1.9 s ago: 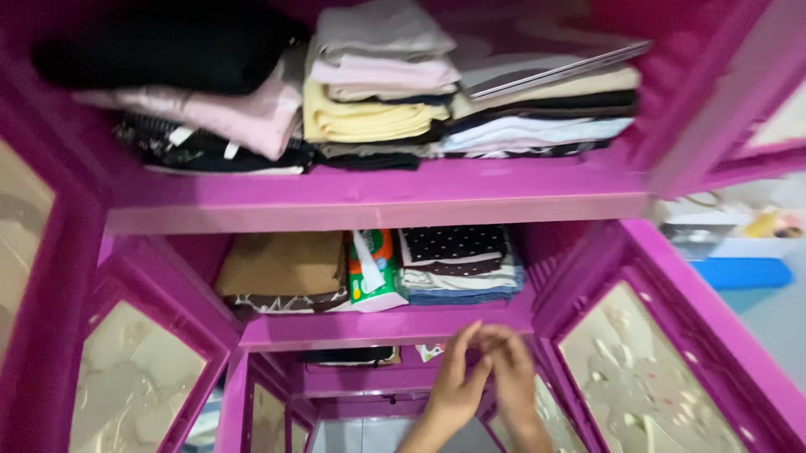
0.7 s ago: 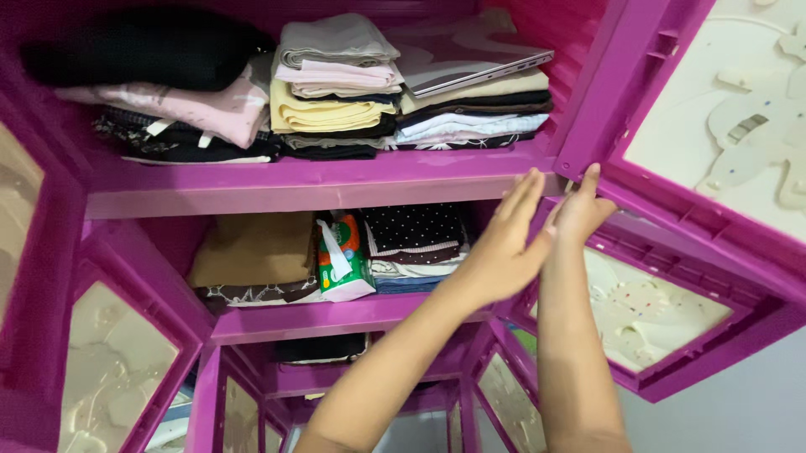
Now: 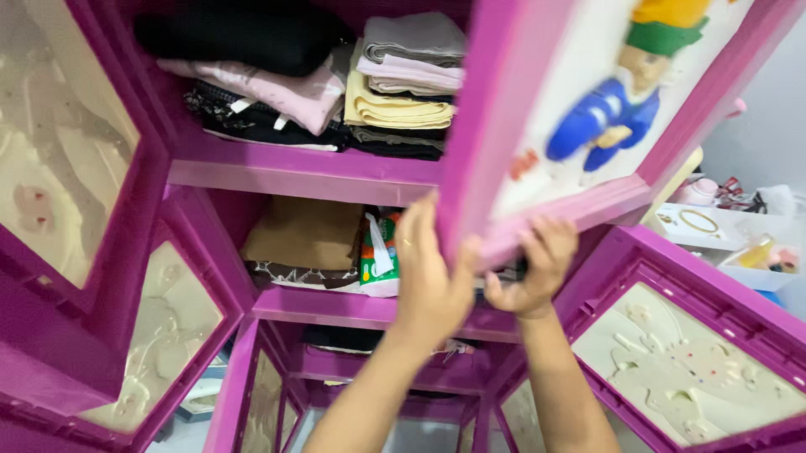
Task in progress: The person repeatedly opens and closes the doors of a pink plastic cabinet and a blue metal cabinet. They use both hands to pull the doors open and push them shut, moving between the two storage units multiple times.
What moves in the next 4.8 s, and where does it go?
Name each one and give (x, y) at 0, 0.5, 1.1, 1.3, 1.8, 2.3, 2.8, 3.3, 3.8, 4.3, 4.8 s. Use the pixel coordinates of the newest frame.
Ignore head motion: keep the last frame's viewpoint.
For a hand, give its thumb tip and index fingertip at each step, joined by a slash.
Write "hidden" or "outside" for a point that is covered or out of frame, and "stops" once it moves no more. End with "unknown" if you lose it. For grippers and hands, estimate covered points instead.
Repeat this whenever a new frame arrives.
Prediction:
large pink door with blue cartoon figure: (604, 107) (585, 75) (554, 80) (484, 76) (566, 123) stops
large pink door with orange-booted cartoon figure: (60, 164) (60, 164) (60, 164) (60, 164) (65, 195) (292, 94) (261, 81) (282, 133) stops
small pink door with red-haired cartoon in headband: (686, 359) (686, 359) (686, 359) (686, 359) (686, 359) (686, 359) (686, 359) (686, 359) (768, 401) (679, 410) (570, 272)
left hand: (473, 240)/(430, 194) (426, 156)/(403, 117) (411, 233)/(371, 185) (240, 385)/(196, 384) (170, 389)/(155, 330) (400, 233)/(380, 191) (409, 232)/(387, 188) (468, 273)/(452, 226) outside (714, 435)/(730, 428) (452, 314)/(463, 292)
right hand: (488, 266)/(524, 228) (447, 193)/(468, 165) (449, 186)/(470, 166) (410, 191)/(429, 172) (182, 406)/(158, 365) (400, 214)/(436, 169) (411, 200)/(465, 167) (481, 240)/(516, 202) outside outside (444, 324)/(457, 292)

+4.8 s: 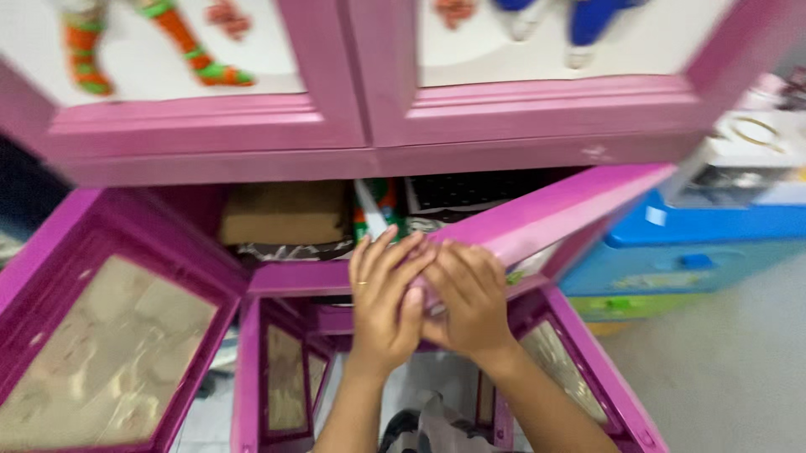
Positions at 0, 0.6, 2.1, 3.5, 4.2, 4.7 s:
small pink door with red-haired cartoon in headband: (548, 233) (484, 220) (240, 369) (516, 236) (511, 247) (511, 247)
small pink door with red-haired cartoon in yellow boots: (107, 346) (107, 346) (135, 342) (295, 259) (280, 258) (280, 258)
small pink door with cartoon panel: (573, 371) (573, 371) (573, 371) (573, 371) (573, 371) (581, 388)
left hand: (418, 289)/(430, 259) (429, 242)/(380, 206) outside (401, 281)/(382, 241) (520, 380)/(511, 333) (581, 439)/(573, 399)
right hand: (415, 295)/(425, 258) (386, 222)/(390, 185) outside (367, 244)/(377, 212) (534, 313)/(555, 292) (613, 400)/(622, 396)

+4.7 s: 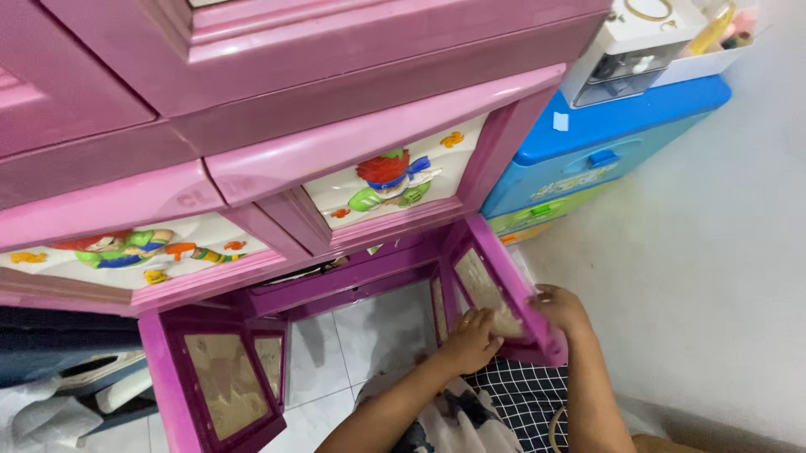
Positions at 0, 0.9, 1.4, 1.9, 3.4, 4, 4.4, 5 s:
small pink door with cartoon panel: (497, 289) (391, 254) (393, 265) stops
small pink door with cartoon panel: (217, 380) (217, 380) (217, 380) (169, 391) (185, 326) stops
left hand: (499, 339)/(489, 306) (343, 295)/(343, 282) (330, 296)/(335, 286) (151, 419)/(124, 435) (312, 297)/(318, 298) (418, 373)/(416, 381) (406, 367)/(392, 357) (374, 309)/(368, 300)
right hand: (523, 296)/(530, 289) (354, 279)/(358, 281) (347, 279)/(356, 282) (283, 396)/(276, 373) (328, 311)/(327, 294) (447, 363)/(470, 351) (419, 371)/(424, 359) (382, 306)/(388, 285)

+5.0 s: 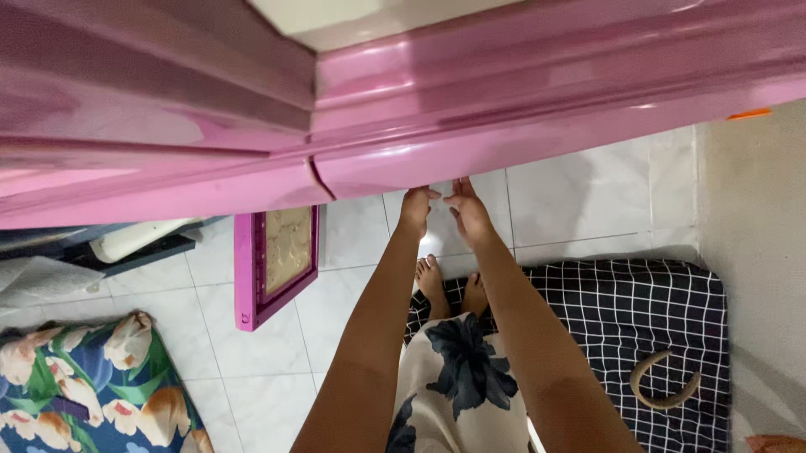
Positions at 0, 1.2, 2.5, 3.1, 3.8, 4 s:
small pink door with cartoon panel: (280, 258) (277, 218) (358, 166) stops
left hand: (437, 195)/(431, 179) (299, 273)/(292, 271) (359, 196)/(356, 185) (195, 346)/(175, 327) outside outside
right hand: (447, 199)/(461, 166) (287, 269)/(276, 251) (364, 193)/(357, 173) (228, 309)/(208, 293) outside outside

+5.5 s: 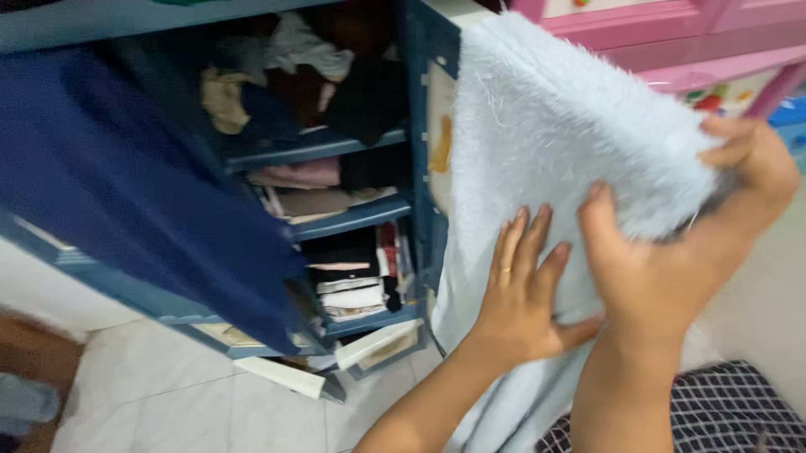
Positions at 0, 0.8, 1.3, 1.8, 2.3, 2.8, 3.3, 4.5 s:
tall blue cabinet door draped with pale towel: (542, 201) (505, 191) (397, 387) stops
tall blue cabinet door draped with navy cloth: (145, 214) (145, 214) (133, 261) outside outside outside stops
small blue door with cream edge: (382, 349) (382, 349) (382, 349) (382, 349) (382, 349) (382, 349) (383, 404) outside
left hand: (602, 324)/(562, 246) (354, 256)/(298, 229) (286, 314)/(205, 285) outside outside outside outside/(330, 444) outside
right hand: (592, 202)/(690, 168) (527, 181)/(573, 158) (228, 246)/(267, 174) outside/(61, 452) outside (299, 451)/(292, 427) (338, 441)/(341, 419) outside

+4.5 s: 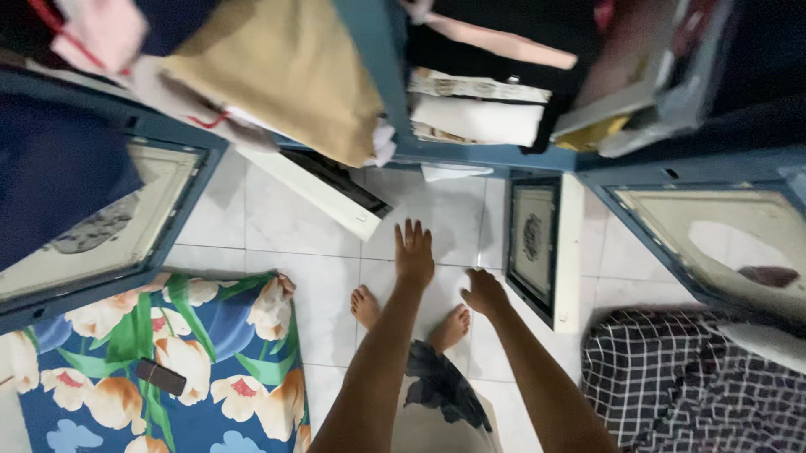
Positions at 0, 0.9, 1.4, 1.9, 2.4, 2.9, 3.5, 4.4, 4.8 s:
tall blue cabinet door draped with navy cloth: (88, 208) (88, 208) (88, 208) (88, 208) (88, 208) (88, 208) (88, 208) (88, 208) outside
small blue door with cream edge: (321, 191) (272, 196) (221, 253) stops
left hand: (426, 254)/(426, 228) (293, 294)/(286, 264) (392, 302)/(386, 267) outside unknown
right hand: (462, 290)/(467, 269) (318, 308)/(309, 267) (390, 305)/(387, 270) outside unknown

